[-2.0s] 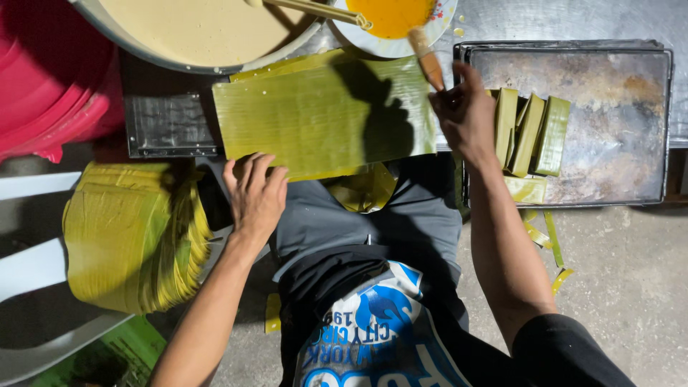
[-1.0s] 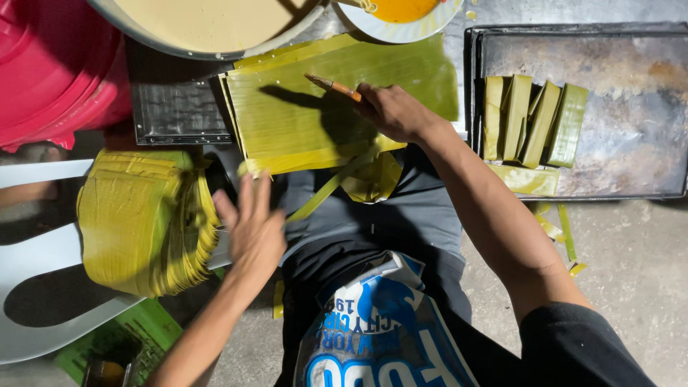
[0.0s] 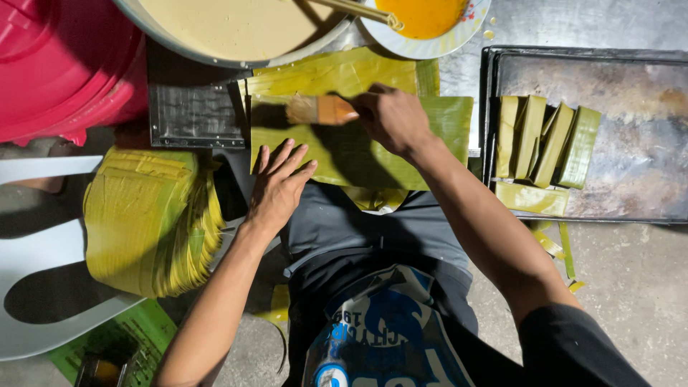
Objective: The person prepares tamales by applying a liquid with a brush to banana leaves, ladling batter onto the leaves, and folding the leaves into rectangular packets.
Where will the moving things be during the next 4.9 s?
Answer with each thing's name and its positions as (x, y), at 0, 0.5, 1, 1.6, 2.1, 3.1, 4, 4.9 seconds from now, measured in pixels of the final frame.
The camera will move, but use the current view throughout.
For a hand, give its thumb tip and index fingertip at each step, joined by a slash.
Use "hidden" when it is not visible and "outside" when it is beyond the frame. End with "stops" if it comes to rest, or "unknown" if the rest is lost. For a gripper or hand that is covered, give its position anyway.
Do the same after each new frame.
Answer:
wooden-handled brush: (331, 110) (298, 109) (663, 162) (461, 45) (382, 123) (468, 92) stops
small cream ladle: (353, 8) (353, 8) (353, 8) (353, 8) outside outside (335, 39) (373, 128)
long green banana leaf: (360, 142) (358, 144) (346, 126) (338, 123) (340, 120) (342, 124) (342, 121) (345, 130)
thin green banana leaf strip: hidden hidden (559, 120) hidden hidden (556, 302) stops
left hand: (305, 178)/(314, 163) (308, 179)/(316, 165) (307, 176)/(310, 159) (297, 171)/(302, 161) (314, 169)/(315, 157) (314, 167)/(314, 159) (314, 164)/(309, 160) (315, 172)/(311, 166)
right hand: (359, 112)/(356, 107) (317, 107)/(326, 94) (624, 177)/(650, 179) (485, 88)/(485, 61) (400, 151)/(387, 138) outside (407, 21)/(387, 5) (411, 138)/(400, 127)

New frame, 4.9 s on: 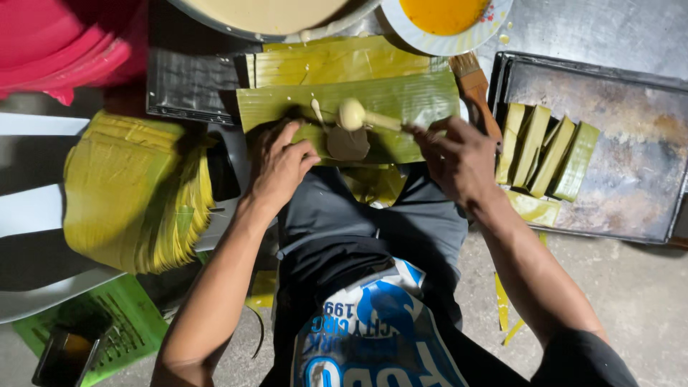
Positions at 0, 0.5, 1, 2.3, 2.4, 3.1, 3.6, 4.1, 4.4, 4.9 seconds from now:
small cream ladle: (382, 120) outside stops
long green banana leaf: (349, 120) (343, 105) (350, 115) (348, 115) (352, 115) (366, 114) (357, 115) (366, 125) (488, 139) (551, 87)
left hand: (314, 160)/(311, 153) (313, 110)/(310, 101) (311, 116)/(312, 90) (306, 96)/(304, 76) (313, 96)/(308, 75) (344, 135)/(326, 89) (319, 138)/(336, 117) (340, 113)/(347, 106) (448, 127)/(458, 114) (513, 101)/(518, 70)
right hand: (417, 135)/(408, 122) (368, 78)/(365, 69) (385, 115)/(380, 108) (372, 147)/(393, 108) (375, 145)/(394, 108) (398, 132)/(412, 101) (390, 94)/(399, 89) (390, 144)/(383, 112) (502, 146)/(494, 117) (562, 98)/(565, 92)

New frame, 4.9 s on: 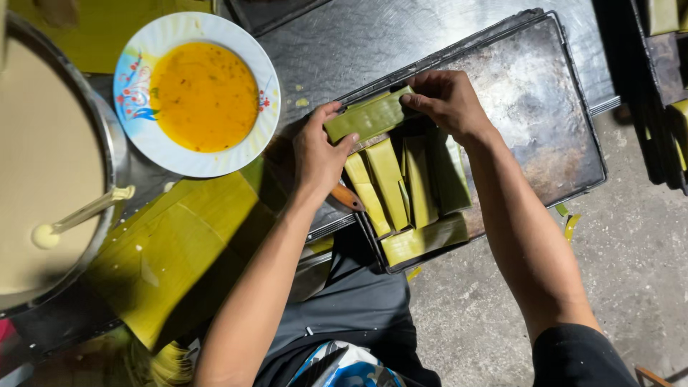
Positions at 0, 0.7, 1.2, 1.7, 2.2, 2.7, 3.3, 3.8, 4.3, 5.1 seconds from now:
wooden-handled brush: (339, 191) (339, 191) (268, 191) (228, 190) (199, 266) (266, 194) (275, 137) (274, 121) (262, 135) (250, 192)
wide green banana leaf: hidden hidden hidden hidden hidden hidden (223, 214) (223, 214) (223, 214) (196, 240)
short yellow banana leaf piece: (161, 269) (161, 269) (171, 288) (259, 319) (259, 319) hidden hidden hidden hidden hidden
ragged yellow banana leaf: (220, 210) (220, 210) (220, 210) (196, 243) (202, 238) (204, 239) (301, 253) (301, 253) hidden hidden
yellow banana leaf sheet: hidden hidden hidden hidden hidden (150, 252) (185, 246) (191, 249) (309, 306) (278, 283)
left hand: (356, 136)/(341, 107) (318, 199)/(316, 181) (219, 307)/(208, 289) (212, 294)/(199, 276) (206, 299)/(197, 283) (178, 306)/(179, 303) (210, 303)/(200, 290) (206, 307)/(211, 302) (299, 352)/(299, 346) (207, 300)/(196, 279)
right hand: (405, 100)/(409, 88) (417, 87)/(430, 58) (306, 177)/(308, 150) (299, 172)/(281, 159) (273, 234)/(256, 217) (329, 186)/(316, 163) (317, 129)/(308, 113) (323, 129)/(311, 108) (312, 138)/(297, 119) (300, 201)/(295, 195)

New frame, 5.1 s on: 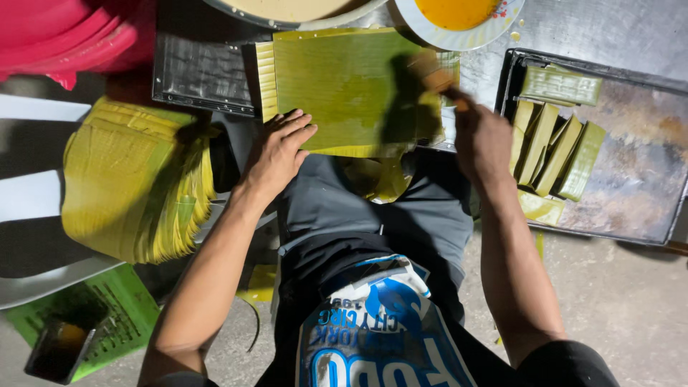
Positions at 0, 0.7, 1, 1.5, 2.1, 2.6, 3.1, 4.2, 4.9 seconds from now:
wooden-handled brush: (439, 81) (471, 91) stops
small cream ladle: hidden outside outside (382, 103) (397, 110) outside stops
wide green banana leaf: (346, 95) (348, 92) (347, 91) (347, 90) (369, 113) (354, 77) (356, 114) (364, 114) (556, 173)
left hand: (307, 154)/(315, 129) (309, 149)/(314, 138) (307, 138)/(309, 132) (317, 141)/(313, 136) (327, 152)/(325, 145) (333, 89)/(334, 64) (325, 117)/(325, 111) (319, 132)/(330, 117) (531, 131)/(544, 120)
right hand: (453, 119)/(448, 113) outside outside (418, 103)/(397, 99) (434, 133)/(420, 119) (392, 79)/(389, 67) (386, 130)/(384, 109) (398, 109)/(407, 101) (541, 200)/(548, 193)

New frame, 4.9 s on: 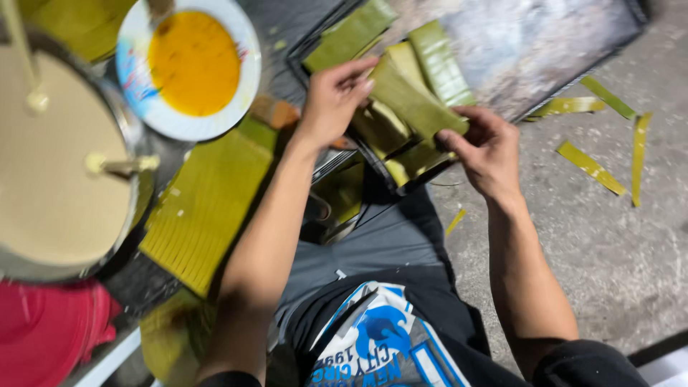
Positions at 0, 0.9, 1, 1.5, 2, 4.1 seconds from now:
wooden-handled brush: (285, 116) (287, 115) (287, 97) (258, 185) (270, 98) hidden
wide green banana leaf: (417, 104) (468, 50) stops
yellow-green banana leaf: (206, 204) (219, 203) (218, 204) (217, 205) (212, 207) (233, 193)
left hand: (371, 85)/(374, 62) (242, 268)/(226, 254) (240, 267)/(230, 255) (239, 249)/(234, 242) (239, 249)/(233, 248) (206, 216)/(195, 214)
right hand: (436, 131)/(443, 114) (313, 130)/(295, 106) (316, 115)/(298, 94) (286, 192)/(271, 185) (282, 108)/(262, 86) (141, 157)/(119, 158)

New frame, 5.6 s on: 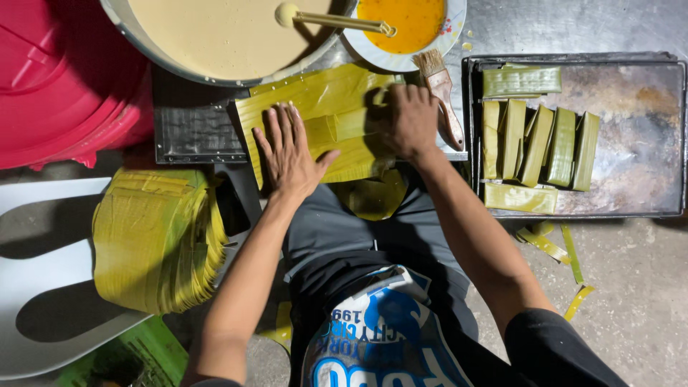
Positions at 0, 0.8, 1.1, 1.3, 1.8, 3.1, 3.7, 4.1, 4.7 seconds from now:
small cream ladle: (333, 20) (333, 20) (333, 20) (333, 20) (333, 20) (336, 20) outside (333, 98) (356, 127)
yellow-green banana leaf: (346, 128) (355, 139) (518, 148) (608, 149) stops
yellow-green banana leaf: (323, 95) (323, 95) (323, 95) (323, 95) (324, 126) (321, 122) (316, 117) (322, 124) (327, 141)
left hand: (331, 150)/(295, 109) (336, 115)/(340, 124) (390, 139)/(397, 140) (346, 151)/(347, 143) (286, 192)/(288, 177) (297, 175)/(295, 171) stops
right hand: (384, 123)/(394, 102) (376, 157)/(375, 128) (525, 158)/(533, 152) (603, 139)/(615, 148) (447, 124)/(454, 98) (408, 7)/(404, 12) outside (386, 79)/(379, 82) (400, 135)/(387, 125)

